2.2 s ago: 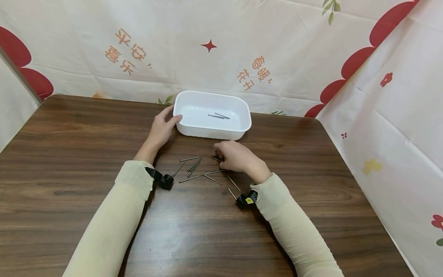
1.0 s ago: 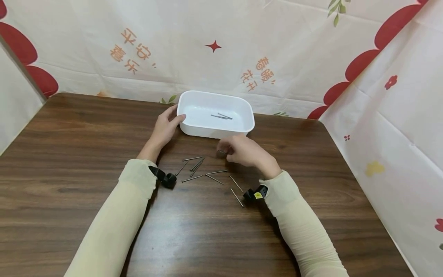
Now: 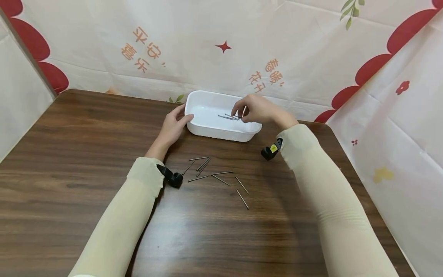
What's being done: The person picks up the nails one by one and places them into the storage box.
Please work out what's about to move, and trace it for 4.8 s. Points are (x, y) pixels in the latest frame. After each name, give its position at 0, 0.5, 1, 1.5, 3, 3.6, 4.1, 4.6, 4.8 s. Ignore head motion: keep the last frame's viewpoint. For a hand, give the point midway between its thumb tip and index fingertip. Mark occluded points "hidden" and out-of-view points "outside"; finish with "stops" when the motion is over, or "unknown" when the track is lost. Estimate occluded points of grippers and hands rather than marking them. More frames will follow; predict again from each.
long metal nail: (237, 117) (234, 108) (229, 114) (226, 117) stops
right hand: (244, 118) (237, 108) (233, 112) (232, 116) (257, 156) (252, 167) (249, 176) stops

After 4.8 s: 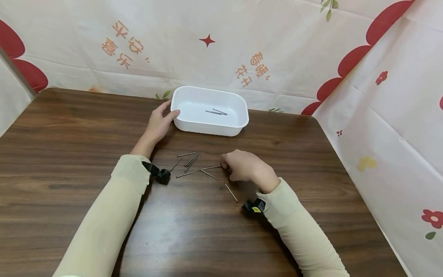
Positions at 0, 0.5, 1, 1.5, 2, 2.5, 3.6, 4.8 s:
long metal nail: (228, 173) (224, 171) (225, 164) (228, 150) (230, 120) (219, 108) (211, 112) (216, 110)
right hand: (238, 172) (234, 171) (234, 163) (234, 150) (235, 121) (224, 108) (217, 112) (234, 120)

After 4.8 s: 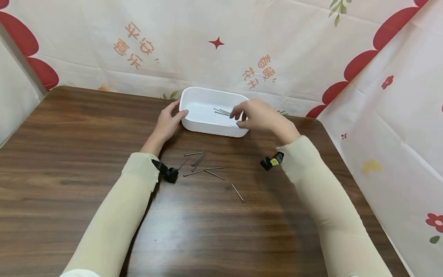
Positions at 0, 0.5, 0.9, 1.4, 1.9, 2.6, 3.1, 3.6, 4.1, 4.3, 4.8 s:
long metal nail: (237, 192) (237, 192) (237, 192) (237, 192) (237, 185) (237, 184) (239, 170) (235, 136) (221, 115) (219, 112) (215, 115)
right hand: (241, 121) (257, 154) (252, 179) (246, 188) (249, 186) (251, 186) (250, 171) (245, 137) (230, 115) (227, 112) (222, 114)

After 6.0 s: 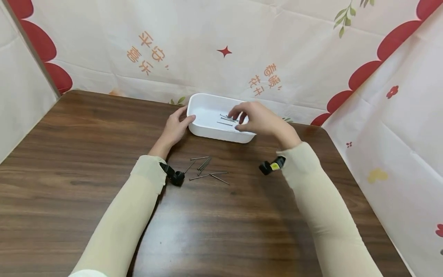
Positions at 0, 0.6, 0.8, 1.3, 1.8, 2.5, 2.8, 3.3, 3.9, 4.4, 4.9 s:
long metal nail: (219, 179) (219, 179) (219, 179) (219, 179) (219, 179) (217, 174) (216, 174) (215, 172) (219, 165) (229, 138) (231, 119)
right hand: (239, 123) (253, 156) (248, 158) (235, 166) (227, 178) (225, 175) (225, 176) (223, 173) (226, 165) (234, 138) (238, 120)

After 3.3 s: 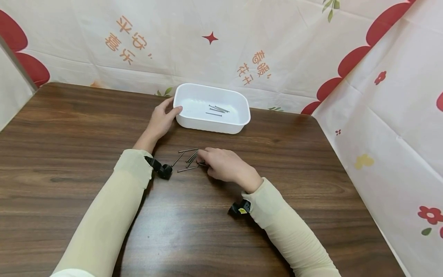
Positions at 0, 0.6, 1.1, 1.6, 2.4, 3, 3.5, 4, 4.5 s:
long metal nail: (204, 165) (207, 158) (216, 130) (219, 110) stops
right hand: (212, 165) (214, 158) (222, 130) (226, 111) (223, 109) (221, 110) (227, 101) (233, 137) (230, 151)

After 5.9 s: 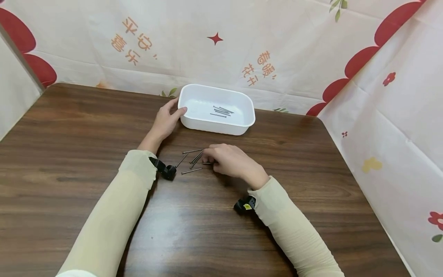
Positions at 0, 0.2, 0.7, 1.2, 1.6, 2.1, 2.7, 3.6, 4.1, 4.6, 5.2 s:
long metal nail: (209, 163) (212, 157) (226, 134) (226, 110) (225, 107) (222, 110) (220, 112) (222, 111) stops
right hand: (219, 164) (222, 158) (233, 135) (232, 112) (231, 107) (228, 110) (229, 113) (230, 130) (222, 148) (199, 170) (196, 174)

